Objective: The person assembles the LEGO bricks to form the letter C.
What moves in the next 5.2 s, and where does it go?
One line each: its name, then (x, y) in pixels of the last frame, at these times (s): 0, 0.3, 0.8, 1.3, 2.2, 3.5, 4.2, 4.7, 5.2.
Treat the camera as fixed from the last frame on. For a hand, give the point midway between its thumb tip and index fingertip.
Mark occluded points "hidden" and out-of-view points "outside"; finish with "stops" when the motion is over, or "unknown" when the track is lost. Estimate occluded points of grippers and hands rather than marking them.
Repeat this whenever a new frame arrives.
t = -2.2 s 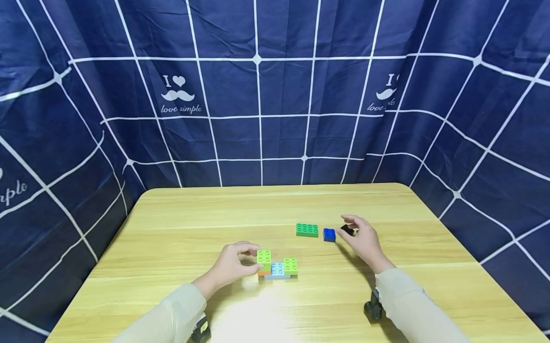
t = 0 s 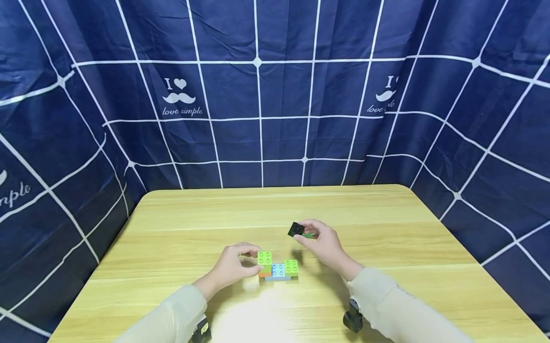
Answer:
black square LEGO brick: (297, 230) (282, 237) (269, 249) (264, 254) stops
right hand: (305, 232) (290, 240) (276, 252) (270, 257) (272, 258) (273, 259) (279, 254) (308, 233) (318, 229)

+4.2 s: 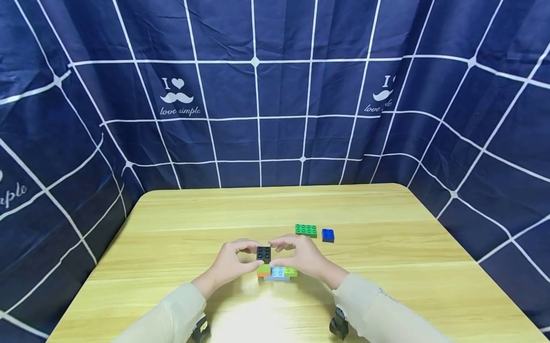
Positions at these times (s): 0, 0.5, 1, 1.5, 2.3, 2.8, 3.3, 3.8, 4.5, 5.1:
green rectangular LEGO brick: (306, 230) (306, 230) (306, 230) (305, 230) (290, 226) (278, 242) (278, 247) stops
right hand: (277, 253) (307, 232) (316, 228) (315, 233) (301, 228) (289, 244) (288, 250) stops

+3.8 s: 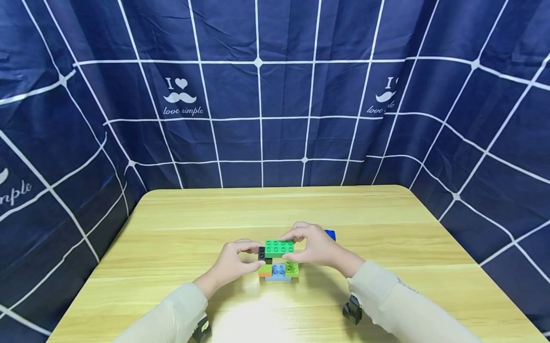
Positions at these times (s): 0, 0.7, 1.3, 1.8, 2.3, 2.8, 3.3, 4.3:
dark blue square LEGO brick: (331, 234) (331, 234) (331, 234) (331, 234) (331, 234) (331, 234) (330, 236) (310, 241)
right hand: (288, 251) (289, 254) (289, 254) (289, 253) (307, 232) (335, 225) (339, 236) (318, 244)

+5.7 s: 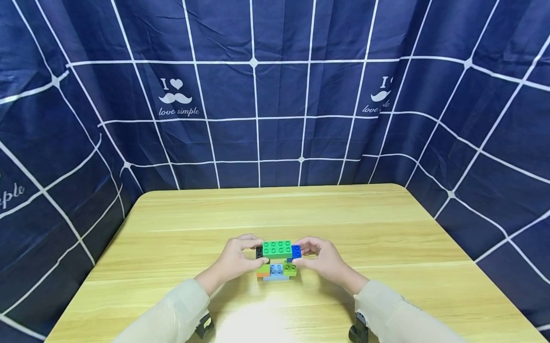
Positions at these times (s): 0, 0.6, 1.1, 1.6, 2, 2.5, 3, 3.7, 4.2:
green rectangular LEGO brick: (278, 249) (278, 249) (278, 249) (278, 249) (278, 249) (278, 249) (278, 249) (276, 237) hidden

